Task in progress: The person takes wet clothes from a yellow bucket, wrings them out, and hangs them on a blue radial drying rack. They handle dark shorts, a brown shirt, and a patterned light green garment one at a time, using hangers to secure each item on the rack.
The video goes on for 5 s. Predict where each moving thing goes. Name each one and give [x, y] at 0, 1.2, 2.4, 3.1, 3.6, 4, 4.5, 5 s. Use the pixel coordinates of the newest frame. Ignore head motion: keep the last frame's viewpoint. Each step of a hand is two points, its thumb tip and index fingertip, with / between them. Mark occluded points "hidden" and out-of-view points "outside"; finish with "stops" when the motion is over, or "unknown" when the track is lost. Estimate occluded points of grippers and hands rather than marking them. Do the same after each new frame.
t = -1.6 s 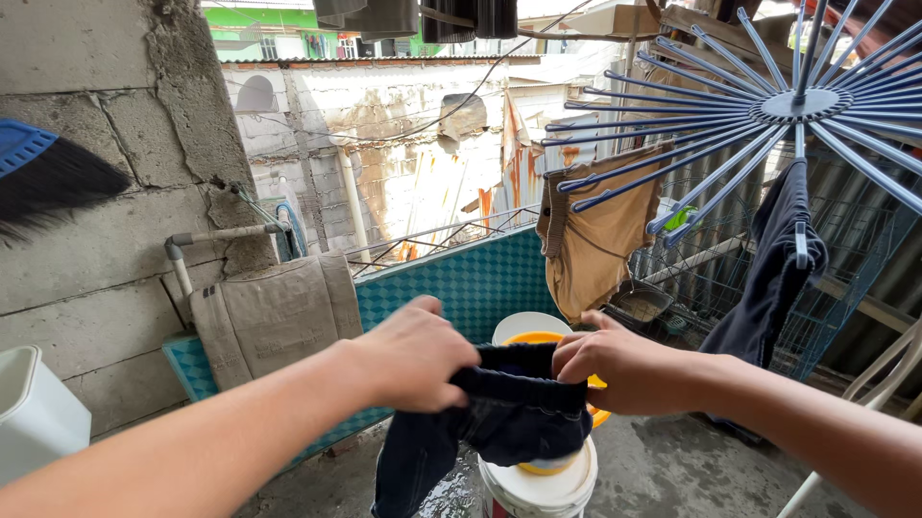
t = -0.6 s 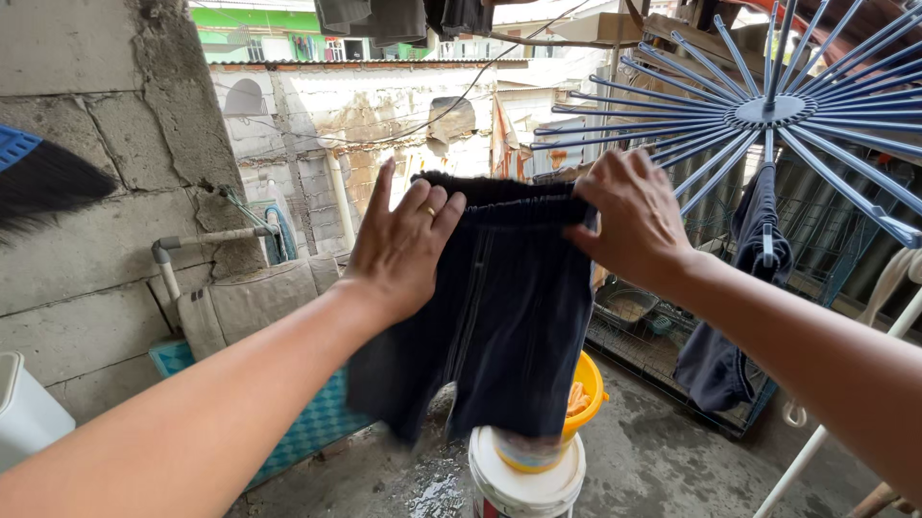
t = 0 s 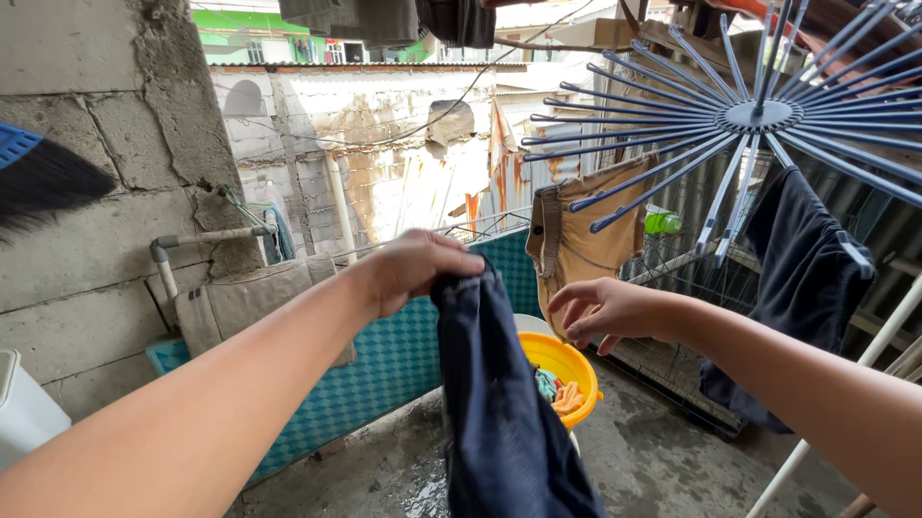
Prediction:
dark navy denim shorts: [497, 403] [507, 300] [519, 332] [452, 303] [379, 177] [402, 189] [466, 242] [503, 231]
left hand: [479, 267]/[483, 274] [425, 228]/[449, 199] [433, 227]/[441, 216] [339, 228]/[330, 212] [246, 125]/[247, 120] [292, 153]/[291, 128] [404, 169]/[393, 152] [411, 192]/[390, 162]
right hand: [563, 335]/[550, 317] [640, 272]/[625, 278] [642, 296]/[628, 293] [535, 162]/[524, 156] [491, 51]/[483, 51] [521, 98]/[512, 95] [543, 156]/[533, 145] [592, 113]/[584, 112]

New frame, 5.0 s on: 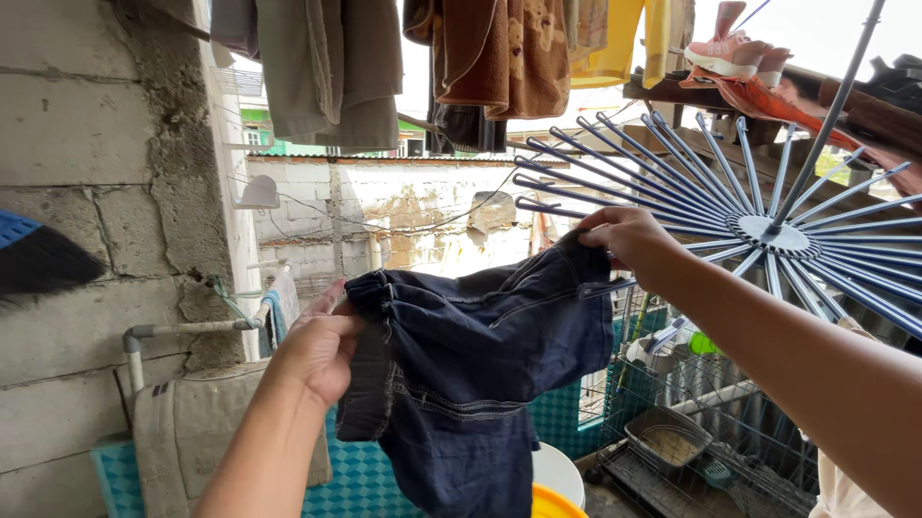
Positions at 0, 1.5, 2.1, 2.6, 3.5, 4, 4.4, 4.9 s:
dark navy denim shorts: [468, 367] [481, 377] [524, 380] [549, 384] [559, 388] [555, 365] [640, 375] [643, 365]
left hand: [360, 317]/[348, 280] [404, 301]/[407, 289] [451, 313]/[469, 319] [506, 291]/[512, 289] [522, 297]/[533, 285] [525, 288]/[529, 281] [587, 287]/[590, 286] [596, 296]/[590, 300]
right hand: [583, 237]/[575, 235] [548, 287]/[529, 285] [579, 302]/[573, 289] [591, 284]/[558, 269] [569, 282]/[549, 277] [579, 309]/[572, 291] [654, 271]/[643, 264] [693, 281]/[679, 269]

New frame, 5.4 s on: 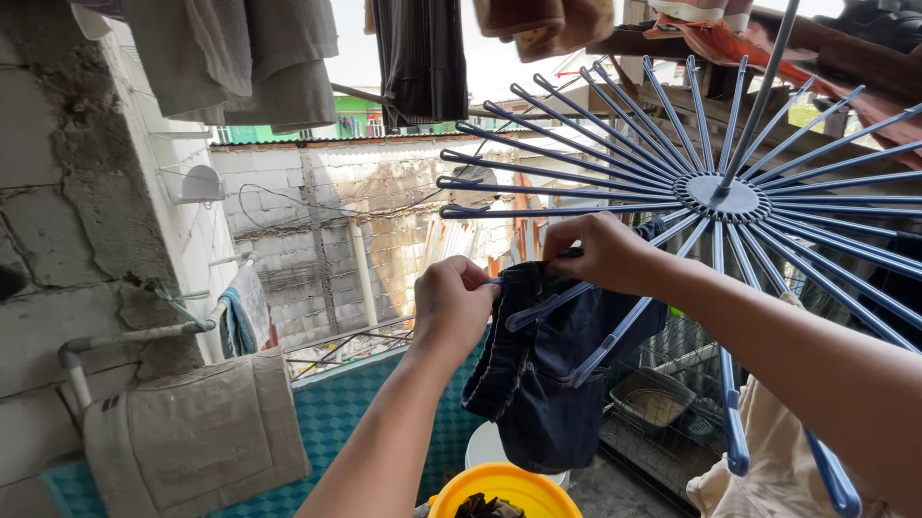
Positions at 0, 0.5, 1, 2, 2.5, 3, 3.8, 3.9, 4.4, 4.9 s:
dark navy denim shorts: [555, 360] [562, 347] [533, 363] [524, 386] [513, 375] [516, 354] [534, 360] [526, 364] [520, 377] [555, 386]
blue radial drying rack: [722, 196] [672, 193] [675, 202] [695, 207] [672, 198] [682, 186] [705, 202] [698, 200] [693, 216] [693, 216]
left hand: [495, 286]/[486, 288] [444, 288]/[447, 290] [442, 309]/[435, 315] [484, 324]/[468, 316] [465, 342]/[456, 320] [429, 312]/[420, 307] [429, 323]/[449, 305] [425, 327]/[450, 301] [435, 255]/[451, 253] [491, 349]/[458, 288]
right hand: [553, 272]/[550, 261] [521, 282]/[508, 266] [462, 329]/[455, 314] [571, 272]/[555, 261] [601, 242]/[596, 234] [615, 223]/[632, 224] [641, 226]/[625, 224] [604, 231]/[586, 227] [578, 294]/[563, 294] [581, 285]/[569, 277]

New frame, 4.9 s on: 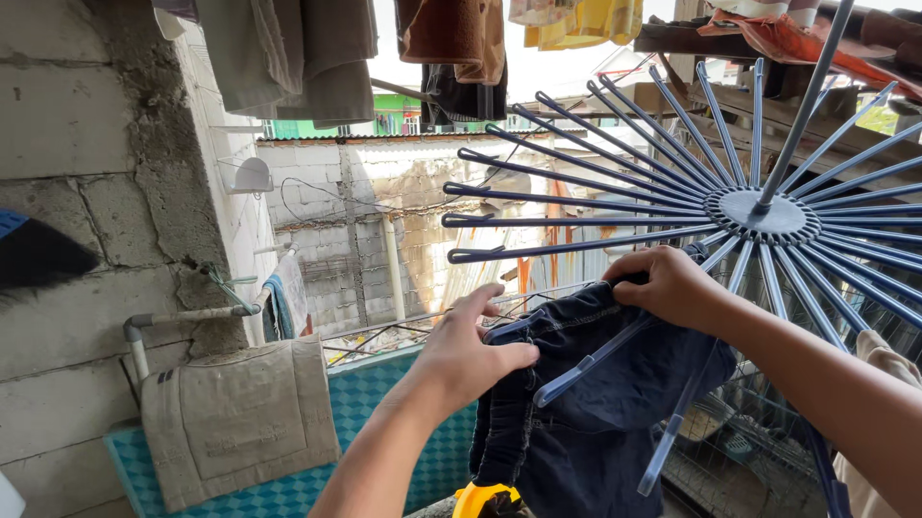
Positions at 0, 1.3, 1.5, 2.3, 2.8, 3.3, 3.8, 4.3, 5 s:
dark navy denim shorts: [583, 396] [523, 407] stops
yellow bucket: [487, 502] [487, 502] [487, 502] outside outside outside outside outside outside
left hand: [526, 351]/[495, 289] [379, 454]/[369, 422] [351, 474]/[346, 445] [407, 511]/[405, 485] outside outside outside outside outside
right hand: [619, 293]/[607, 285] [417, 489]/[436, 449] outside/[467, 495] outside outside outside outside outside outside

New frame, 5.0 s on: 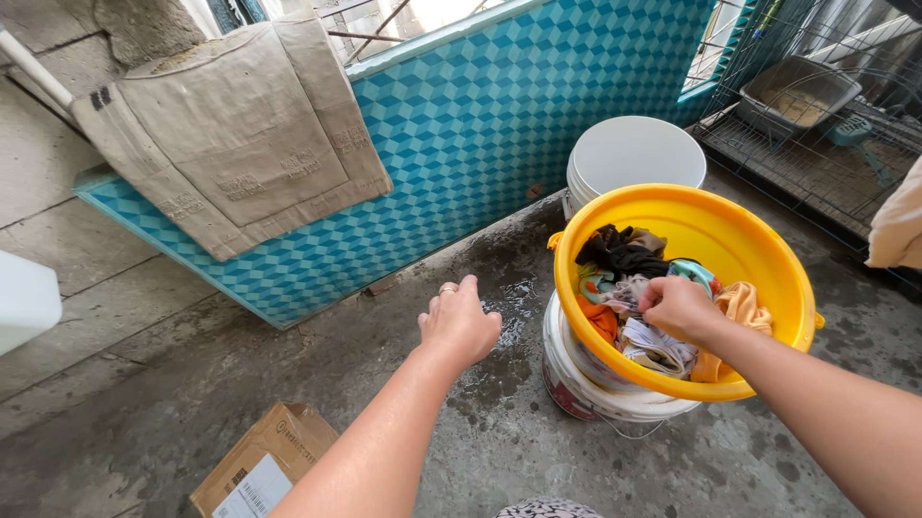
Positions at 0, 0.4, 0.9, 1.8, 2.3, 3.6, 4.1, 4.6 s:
brown shirt: [630, 294] [658, 286] outside [895, 122] hidden hidden outside outside
left hand: [491, 318]/[467, 281] [512, 315]/[492, 277] [693, 327]/[664, 264] [700, 112]/[706, 149] outside [570, 139]/[510, 202] outside [358, 30]/outside
right hand: [650, 315]/[646, 310] [697, 279]/[692, 267] [892, 139]/[888, 118] [857, 112]/outside [732, 55]/outside [513, 41]/outside [353, 18]/outside [338, 55]/[354, 17]

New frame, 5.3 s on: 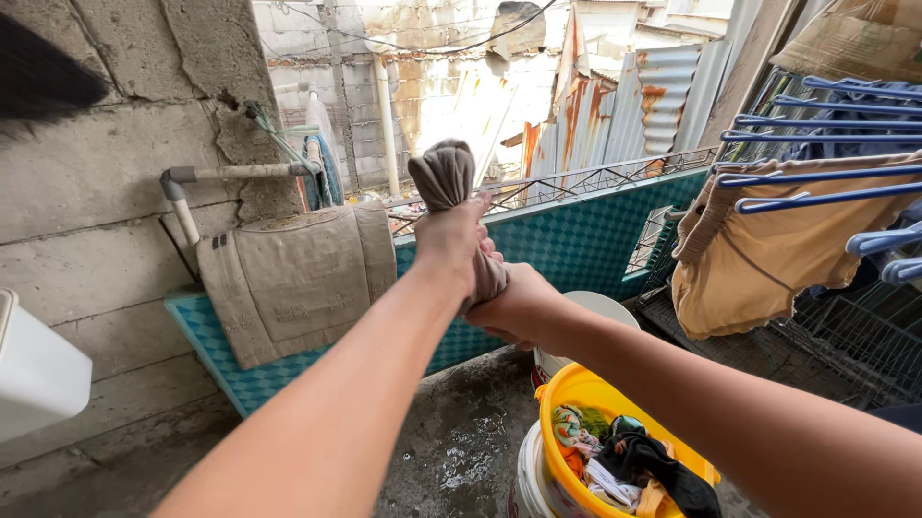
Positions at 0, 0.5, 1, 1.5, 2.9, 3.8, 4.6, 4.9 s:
brown shirt: [464, 230] [439, 276] [456, 300] [500, 298] [674, 506] outside outside outside
left hand: [489, 193]/[482, 207] [450, 256]/[445, 264] [439, 262]/[436, 268] [472, 259]/[495, 283] [714, 454]/[661, 446] outside outside outside
right hand: [466, 319]/[481, 311] [484, 331]/[489, 309] [482, 362]/[485, 298] [560, 230]/[550, 233] [824, 405]/[793, 391] outside outside outside

